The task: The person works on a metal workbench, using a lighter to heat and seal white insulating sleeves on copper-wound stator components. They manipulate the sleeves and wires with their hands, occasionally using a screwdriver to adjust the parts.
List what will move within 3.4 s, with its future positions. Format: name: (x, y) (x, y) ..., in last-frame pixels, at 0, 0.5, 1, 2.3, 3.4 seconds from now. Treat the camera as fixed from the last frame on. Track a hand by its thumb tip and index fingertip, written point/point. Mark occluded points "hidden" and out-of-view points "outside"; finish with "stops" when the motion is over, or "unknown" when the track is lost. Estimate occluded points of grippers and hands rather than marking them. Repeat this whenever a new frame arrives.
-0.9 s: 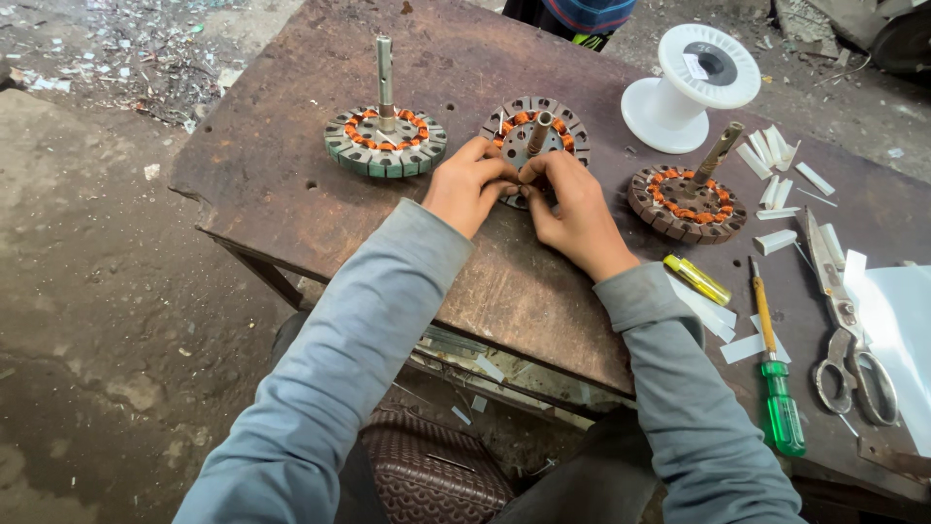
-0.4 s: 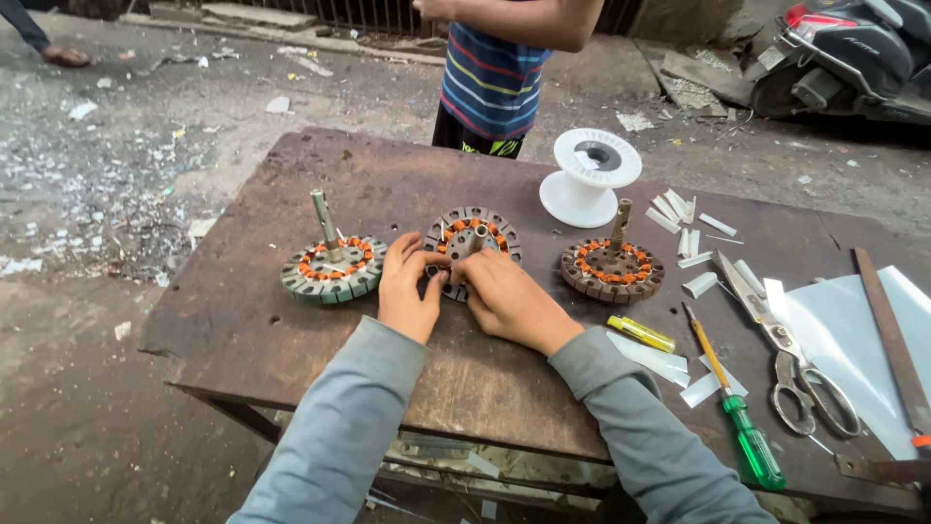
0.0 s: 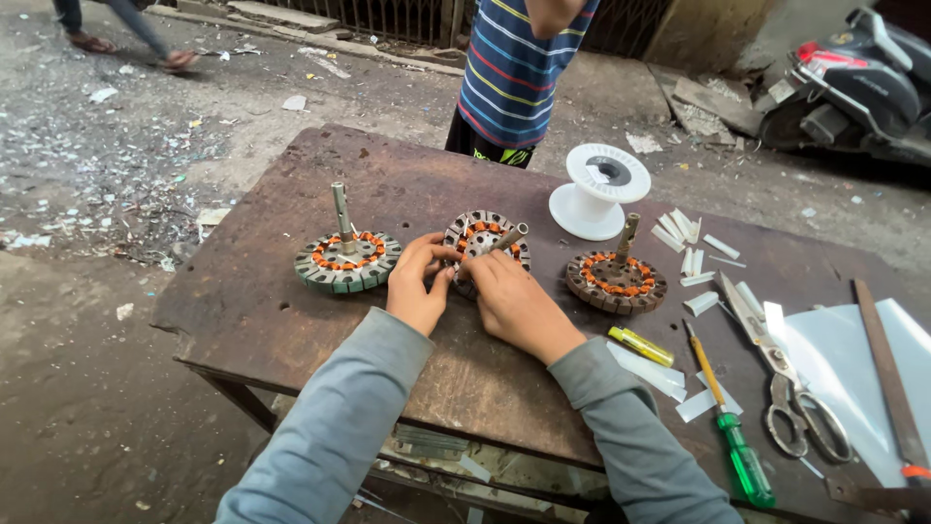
left hand: (447, 270)/(454, 255) (444, 272)/(451, 258) (447, 280)/(458, 259) (458, 283)/(438, 234) (462, 288)/(442, 233)

